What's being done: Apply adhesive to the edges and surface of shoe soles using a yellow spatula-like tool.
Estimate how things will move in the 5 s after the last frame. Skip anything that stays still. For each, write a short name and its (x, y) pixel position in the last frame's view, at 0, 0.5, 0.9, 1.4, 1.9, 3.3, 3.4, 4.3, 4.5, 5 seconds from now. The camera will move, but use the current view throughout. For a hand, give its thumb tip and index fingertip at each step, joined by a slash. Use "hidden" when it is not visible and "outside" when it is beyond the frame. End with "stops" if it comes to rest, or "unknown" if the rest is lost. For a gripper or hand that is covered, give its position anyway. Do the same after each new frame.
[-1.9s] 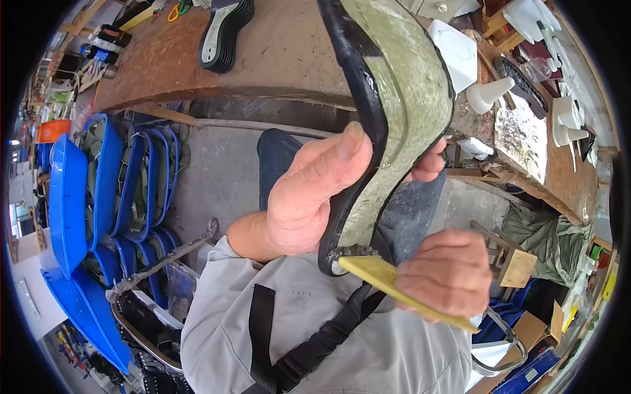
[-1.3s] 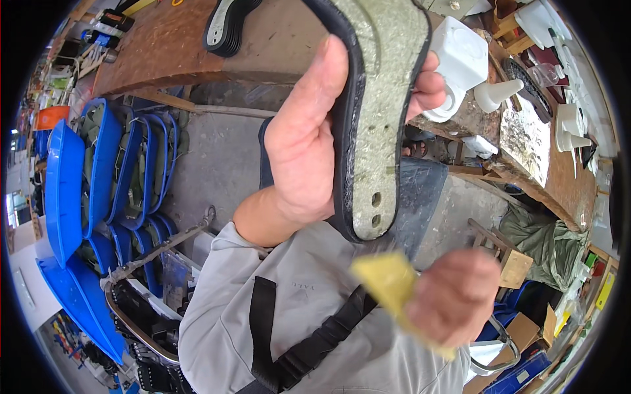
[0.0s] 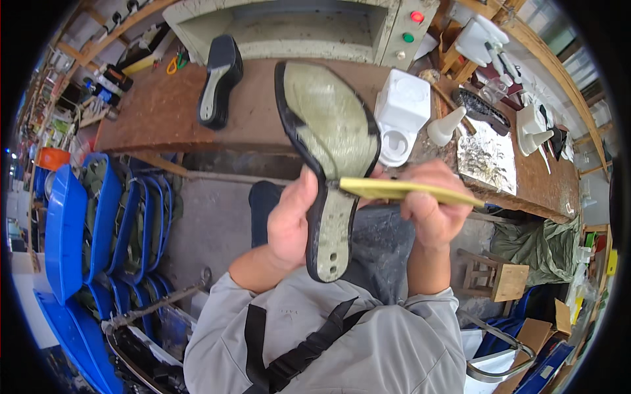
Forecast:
yellow glue brush: (404, 191) (414, 199) (440, 174) (501, 110) (529, 118) (516, 128) (513, 126) (474, 190) (468, 191) (458, 204)
black-edged olive shoe sole: (331, 163) (294, 153) (231, 79) hidden hidden hidden hidden hidden hidden hidden
white plastic glue dispenser: (400, 116) (400, 116) (400, 116) (400, 116) (400, 116) (400, 116) (400, 116) (386, 128) (371, 146) (385, 116)
left hand: (302, 167)/(362, 150) (274, 170)/(311, 151) (203, 73)/(246, 50) unknown
right hand: (405, 195)/(404, 184) (406, 203)/(412, 194) (443, 172)/(437, 172) (505, 109)/(498, 114) (528, 114)/(529, 133) (519, 125)/(514, 127) (517, 123)/(510, 124) (484, 194)/(473, 190) (477, 193)/(468, 187) (466, 203)/(460, 196)

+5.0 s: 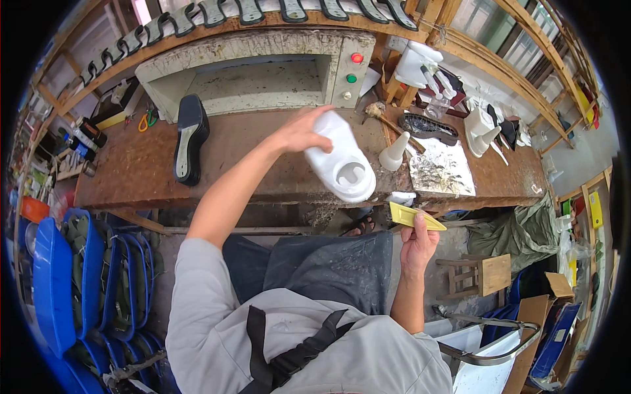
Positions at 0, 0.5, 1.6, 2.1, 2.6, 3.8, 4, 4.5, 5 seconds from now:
yellow glue brush: (415, 218) (407, 205) (370, 182) (364, 182) (373, 185) (356, 221) (359, 234) (366, 259) (353, 296)
white plastic glue dispenser: (338, 156) (348, 144) stops
black-edged olive shoe sole: (188, 135) (188, 135) (279, 203) (302, 209) (307, 202) (313, 215) (315, 218) (322, 225) (322, 222)
left hand: (323, 150)/(329, 108) (289, 118)/(282, 108) (298, 203)/(291, 182) (314, 215)/(293, 198) (319, 216)/(295, 200) (297, 236)/(321, 226) (298, 240)/(321, 229) (299, 244)/(324, 225) (304, 239)/(332, 223)
right hand: (422, 215)/(416, 210) (412, 200)/(410, 194) (368, 181)/(366, 178) (362, 182)/(362, 177) (373, 179)/(371, 180) (350, 226)/(357, 213) (353, 239)/(358, 225) (359, 265)/(365, 250) (346, 304)/(354, 287)

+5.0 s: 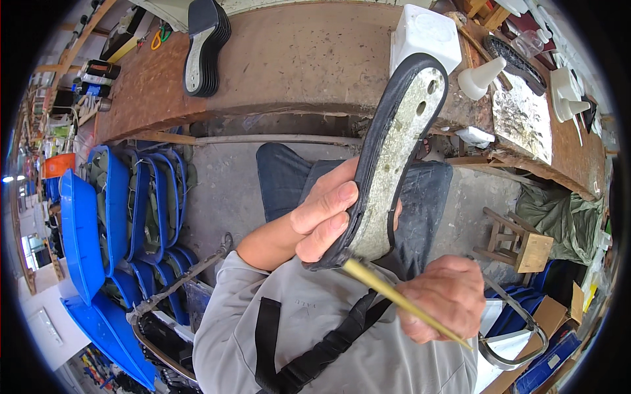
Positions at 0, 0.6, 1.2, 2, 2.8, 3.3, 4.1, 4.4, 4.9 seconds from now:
yellow glue brush: (402, 300) (466, 173) (439, 105) (448, 156) (391, 259) (431, 227) (446, 105) (438, 133) (426, 198)
black-edged olive shoe sole: (383, 172) (374, 165) (348, 120) (372, 125) (368, 160) (363, 159) (346, 115) (362, 120) (364, 159)
left hand: (346, 198)/(396, 168) (328, 203)/(378, 172) (363, 114)/(341, 92) (392, 129)/(352, 96) (389, 134)/(361, 111) (392, 131)/(351, 108) (364, 101)/(339, 72) (388, 106)/(353, 73) (385, 125)/(356, 92)
right hand: (390, 305)/(408, 290) (458, 178)/(469, 165) (437, 103)/(436, 98) (447, 161)/(451, 141) (392, 265)/(403, 248) (421, 243)/(431, 221) (443, 100)/(441, 98) (442, 125)/(441, 117) (419, 206)/(429, 182)

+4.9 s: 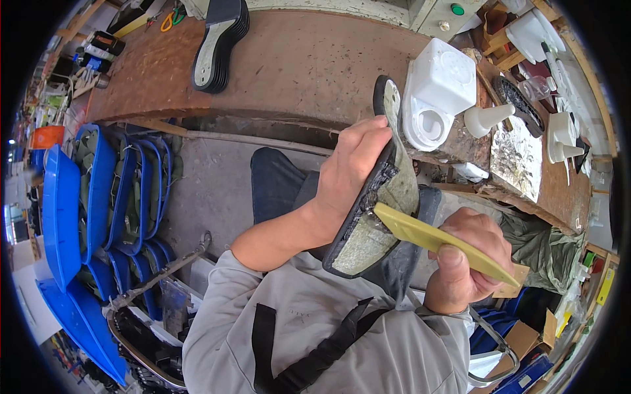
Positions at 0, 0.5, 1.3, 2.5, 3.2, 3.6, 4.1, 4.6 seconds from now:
yellow glue brush: (442, 242) (418, 296) (431, 310) (462, 269) (442, 348) (425, 333) (446, 345) (509, 224)
black-edged olive shoe sole: (380, 192) (385, 212) (390, 243) (384, 220) (386, 219) (386, 225) (361, 213) (376, 154)
left hand: (401, 159)/(388, 129) (406, 178)/(397, 134) (408, 239)/(417, 199) (398, 190)/(404, 148) (414, 236)/(423, 188) (407, 251)/(422, 201) (390, 218)/(412, 189) (383, 205)/(408, 149)
right hand: (435, 249)/(446, 228) (407, 303)/(421, 285) (416, 317)/(428, 304) (445, 300)/(447, 280) (455, 360)/(460, 333) (432, 335)/(434, 308) (460, 337)/(458, 307) (512, 218)/(508, 202)

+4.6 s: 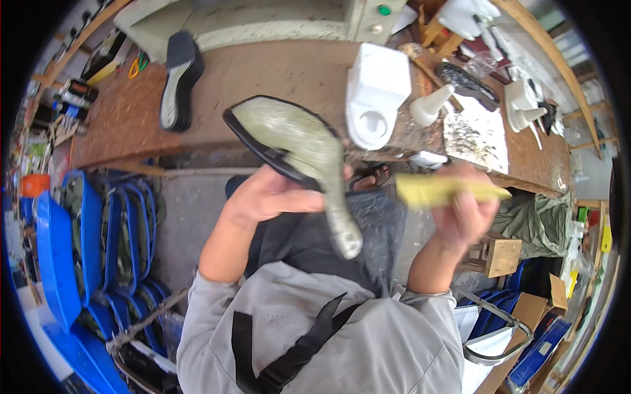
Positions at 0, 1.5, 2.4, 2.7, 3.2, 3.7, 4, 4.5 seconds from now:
yellow glue brush: (449, 190) (399, 162) (402, 242) (384, 265) (347, 318) (397, 308) (393, 334) (402, 252)
black-edged olive shoe sole: (306, 158) (339, 161) (348, 173) (342, 175) (294, 168) (294, 185) (284, 179) (312, 183)
left hand: (318, 199)/(337, 148) (305, 195)/(349, 203) (309, 167)/(360, 147) (294, 154)/(373, 160) (220, 130)/(322, 110) (199, 127)/(301, 88) (188, 130)/(286, 79) (247, 170)/(354, 137)
right hand: (449, 183)/(442, 170) (397, 176)/(404, 150) (395, 253)/(407, 237) (377, 278)/(391, 257) (354, 326)/(360, 311) (385, 320)/(395, 301) (390, 332)/(390, 332) (392, 259)/(402, 238)

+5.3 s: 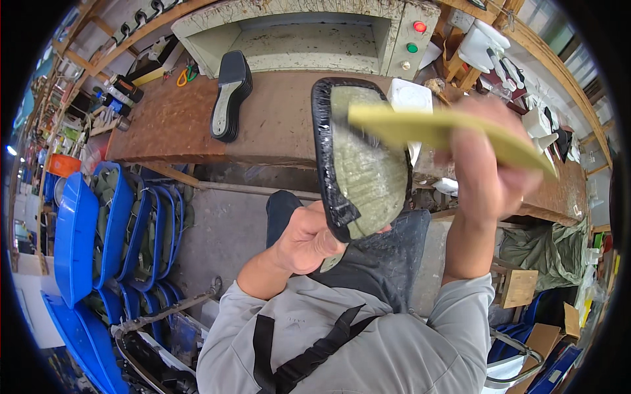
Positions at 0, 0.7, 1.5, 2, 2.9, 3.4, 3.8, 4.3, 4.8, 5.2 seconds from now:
yellow glue brush: (449, 131) (379, 303) (404, 309) (519, 104) hidden (482, 77) (419, 118) (425, 166) (415, 165) (424, 166)
black-edged olive shoe sole: (360, 167) (343, 159) (296, 134) outside hidden hidden hidden hidden hidden hidden
black-edged olive shoe sole: (228, 94) (228, 94) (228, 94) (228, 94) (228, 94) (228, 94) (231, 98) (297, 155) (337, 172) (346, 175)
left hand: (334, 235)/(376, 219) (285, 132)/(350, 118) (225, 122)/(299, 80) unknown
right hand: (450, 133)/(446, 116) (380, 299)/(377, 300) (403, 305)/(403, 299) (506, 100)/(513, 87) unknown

